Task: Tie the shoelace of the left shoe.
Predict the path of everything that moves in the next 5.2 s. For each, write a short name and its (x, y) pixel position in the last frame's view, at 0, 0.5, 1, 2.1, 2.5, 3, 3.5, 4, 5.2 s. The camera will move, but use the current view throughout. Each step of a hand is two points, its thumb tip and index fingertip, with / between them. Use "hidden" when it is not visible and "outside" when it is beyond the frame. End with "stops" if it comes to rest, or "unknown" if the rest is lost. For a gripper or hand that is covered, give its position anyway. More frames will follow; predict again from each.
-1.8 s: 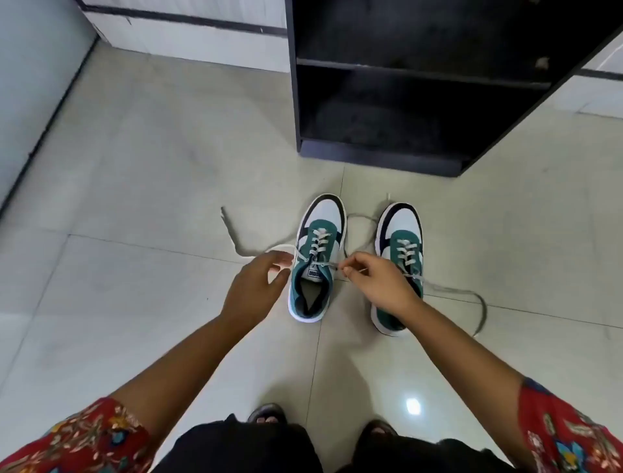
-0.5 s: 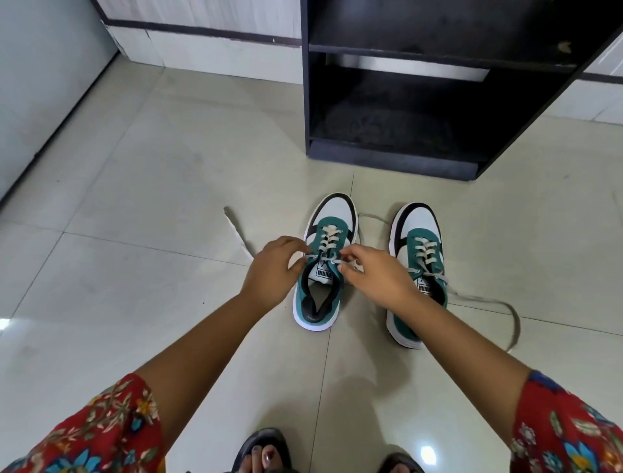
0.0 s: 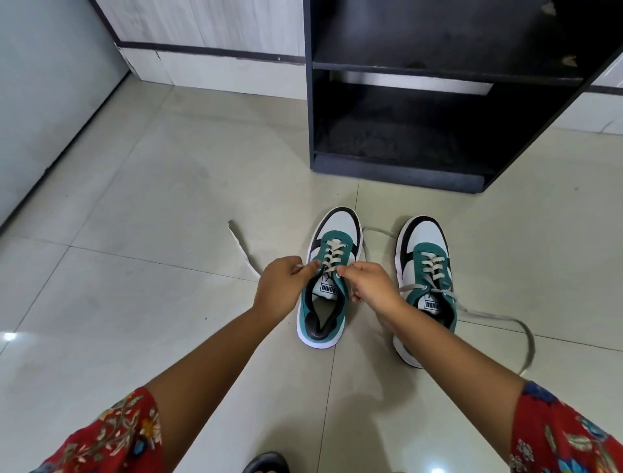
left hand: (316, 259)/(292, 280) (299, 268)/(285, 290) (297, 264)/(313, 274) (310, 246)/(327, 248) (317, 243)/(326, 246) (325, 241)/(317, 267) (248, 264)/(248, 267) (315, 272)/(318, 264) (292, 269)/(300, 281)
right hand: (337, 267)/(349, 281) (349, 271)/(356, 288) (349, 282)/(344, 274) (341, 249)/(340, 270) (341, 251)/(345, 249) (329, 259)/(329, 262) (407, 253)/(420, 262) (334, 288)/(345, 288) (364, 272)/(362, 289)

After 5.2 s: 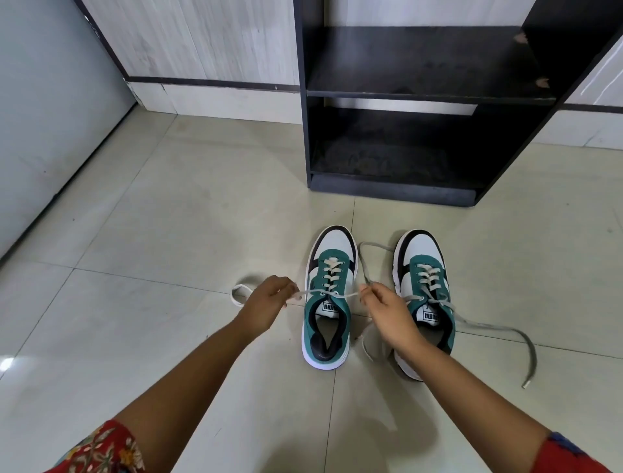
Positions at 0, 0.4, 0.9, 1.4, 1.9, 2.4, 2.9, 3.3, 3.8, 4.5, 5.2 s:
teal and white laced sneaker: (330, 296) (330, 297) (330, 298) (329, 298) (329, 298) (328, 299) (328, 299) (329, 299) (329, 299) (328, 297) (316, 296)
left hand: (291, 284)/(299, 295) (302, 267)/(294, 285) (323, 273)/(340, 277) (329, 273)/(333, 273) (323, 279)/(320, 273) (322, 273)/(318, 271) (321, 282)/(318, 283) (311, 277)/(315, 281) (303, 259)/(293, 280) (293, 267)/(284, 286) (286, 275)/(290, 281)
right hand: (362, 285)/(360, 302) (364, 272)/(364, 285) (343, 281)/(336, 272) (333, 278)/(331, 272) (342, 269)/(339, 275) (346, 269)/(338, 274) (322, 284)/(322, 301) (353, 286)/(359, 297) (365, 269)/(374, 289) (360, 279)/(362, 292) (330, 293)/(329, 279)

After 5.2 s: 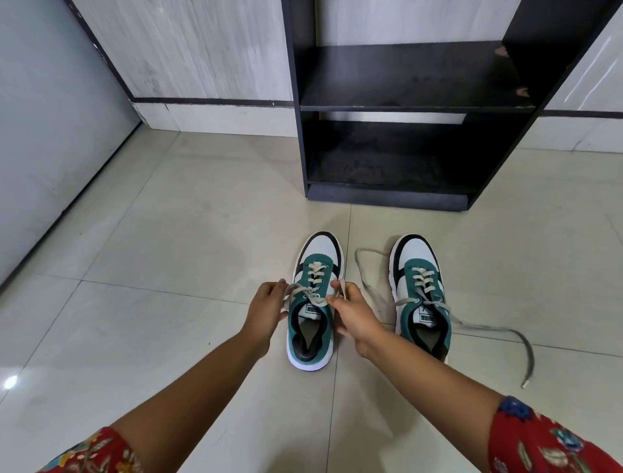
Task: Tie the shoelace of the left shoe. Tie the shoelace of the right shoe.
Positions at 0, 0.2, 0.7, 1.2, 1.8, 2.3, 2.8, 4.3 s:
left hand: (284, 280)/(289, 287) (299, 287)/(292, 277) (407, 294)/(408, 287) (420, 287)/(402, 300) (392, 288)/(372, 299) (396, 288)/(401, 300) (430, 279)/(431, 284) (390, 298)/(394, 287)
right hand: (327, 296)/(326, 283) (355, 297)/(355, 293) (452, 313)/(445, 307) (437, 302)/(453, 321) (451, 314)/(481, 333) (449, 307)/(437, 308) (440, 278)/(433, 286) (471, 333)/(473, 324)

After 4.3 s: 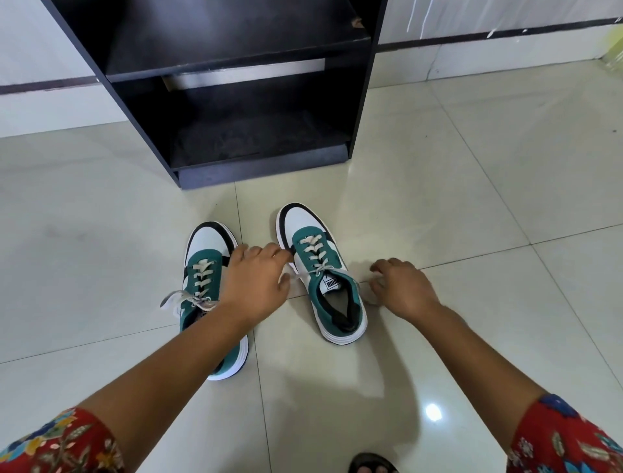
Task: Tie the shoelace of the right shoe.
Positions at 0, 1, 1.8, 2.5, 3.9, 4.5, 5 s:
left hand: (286, 274)/(289, 260) (283, 279)/(286, 276) (293, 248)/(297, 264) (314, 254)/(320, 250) (311, 260)/(317, 255) (306, 255)/(311, 255) (312, 258)/(299, 258)
right hand: (370, 279)/(372, 269) (342, 277)/(345, 284) (353, 242)/(351, 258) (329, 258)/(336, 250) (324, 254)/(321, 260) (326, 249)/(323, 249) (321, 277)/(326, 275)

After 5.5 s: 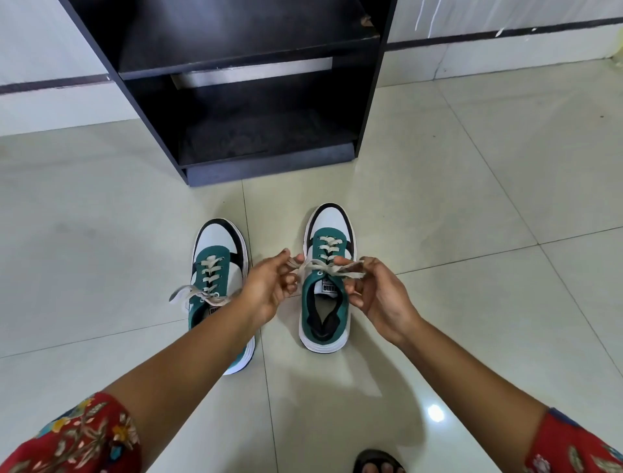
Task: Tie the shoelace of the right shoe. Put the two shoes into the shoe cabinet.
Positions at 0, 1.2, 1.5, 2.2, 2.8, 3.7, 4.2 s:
teal and white laced sneaker: (218, 290) (218, 290) (218, 290) (235, 290) (202, 201) outside outside
teal and white laced sneaker: (326, 278) (324, 280) (320, 285) (291, 281) (276, 151) outside outside
left hand: (291, 252)/(298, 255) (294, 257)/(287, 264) (238, 275)/(231, 258) (252, 349)/(226, 357) (192, 273)/(160, 265) outside outside
right hand: (362, 264)/(358, 268) (360, 276)/(361, 277) (335, 313)/(349, 304) (295, 334)/(309, 321) (286, 266)/(321, 258) outside outside

